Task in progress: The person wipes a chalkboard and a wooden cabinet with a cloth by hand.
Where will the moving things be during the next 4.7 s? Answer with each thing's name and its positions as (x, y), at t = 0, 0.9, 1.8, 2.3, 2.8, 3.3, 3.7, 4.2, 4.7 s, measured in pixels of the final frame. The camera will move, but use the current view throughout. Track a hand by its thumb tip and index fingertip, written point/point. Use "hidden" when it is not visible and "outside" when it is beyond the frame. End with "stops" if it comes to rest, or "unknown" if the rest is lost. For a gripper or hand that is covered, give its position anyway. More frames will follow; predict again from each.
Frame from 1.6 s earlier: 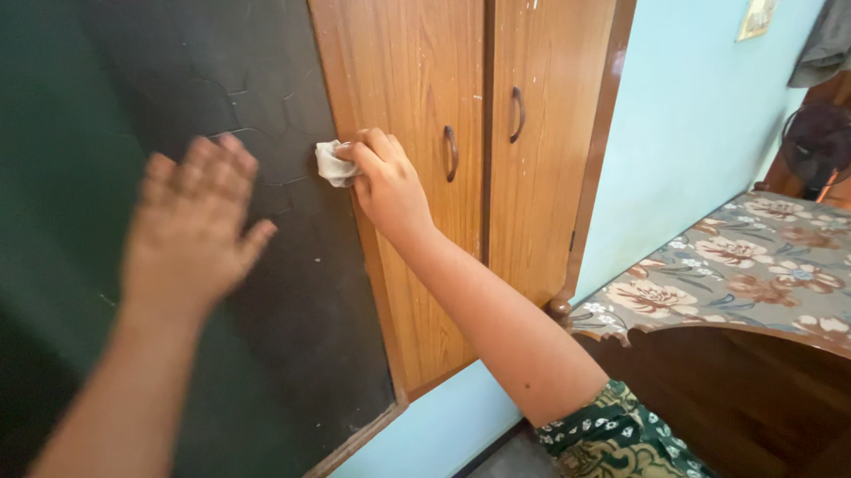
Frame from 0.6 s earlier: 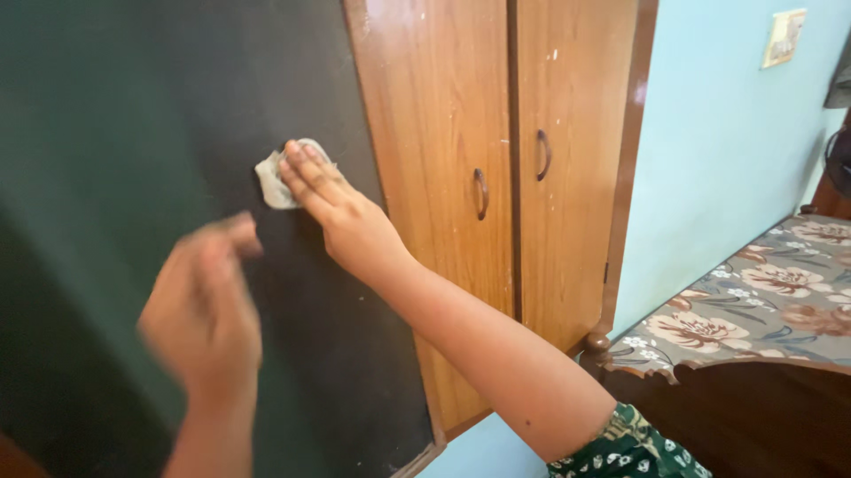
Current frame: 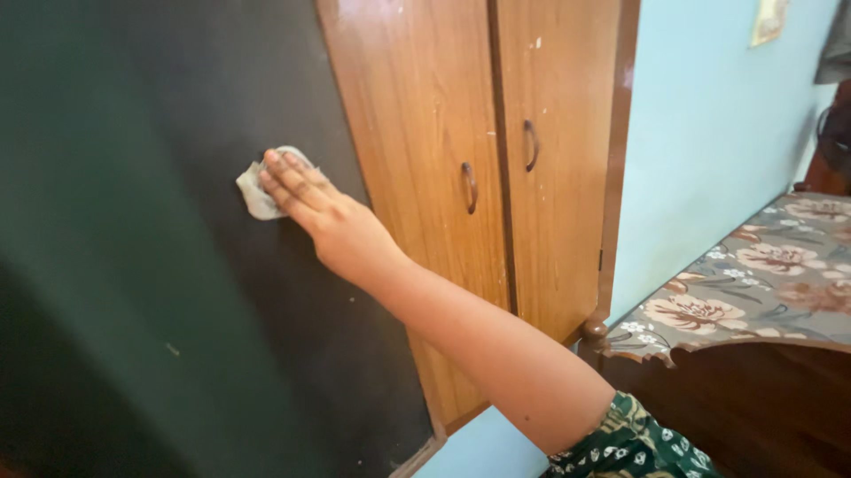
small white cloth: (271, 183) (288, 225) (243, 212) (264, 196) (277, 203) (248, 196) (107, 156) (115, 195) (72, 175)
left hand: (320, 276)/(276, 213) (231, 234)/(175, 161) (213, 271)/(224, 224) (246, 217)/(241, 191) (309, 222)/(273, 190) (264, 211)/(256, 168) (136, 191)/(97, 133) (156, 232)/(143, 175) (119, 216)/(95, 154)
right hand: (322, 210)/(266, 170) (326, 242)/(279, 222) (280, 210)/(259, 145) (304, 201)/(259, 151) (302, 187)/(267, 145) (302, 185)/(269, 146) (300, 187)/(267, 148) (308, 187)/(274, 150) (310, 184)/(278, 147)

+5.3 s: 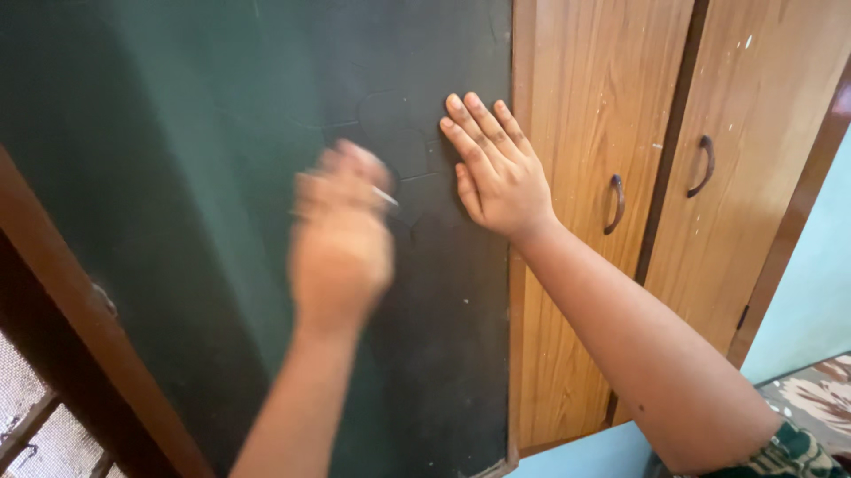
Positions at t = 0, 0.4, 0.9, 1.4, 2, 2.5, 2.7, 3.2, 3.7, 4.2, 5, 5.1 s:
small white cloth: (356, 186) (233, 111) (203, 134) (368, 172) (371, 161) (297, 137) (346, 176) (400, 229) (359, 218) (209, 198) (95, 193) (140, 252)
left hand: (372, 218)/(368, 166) (265, 152)/(245, 88) (220, 165)/(203, 108) (370, 200)/(371, 147) (369, 188)/(368, 140) (313, 171)/(314, 116) (353, 206)/(362, 154) (404, 244)/(419, 199) (364, 238)/(379, 196) (219, 230)/(216, 172) (118, 215)/(76, 161) (156, 271)/(125, 220)

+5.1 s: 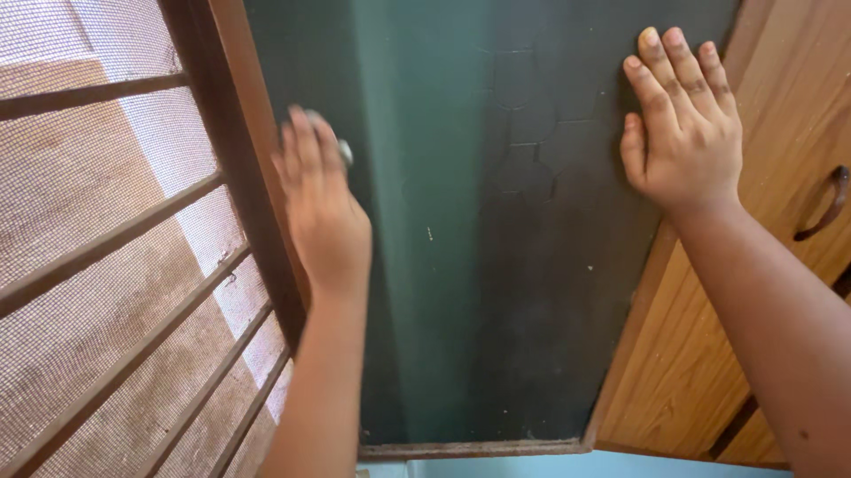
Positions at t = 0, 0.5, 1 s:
small white cloth: (323, 146) (313, 131) (303, 102)
left hand: (329, 166)/(320, 116) (326, 137)/(310, 97) (306, 136)/(305, 90)

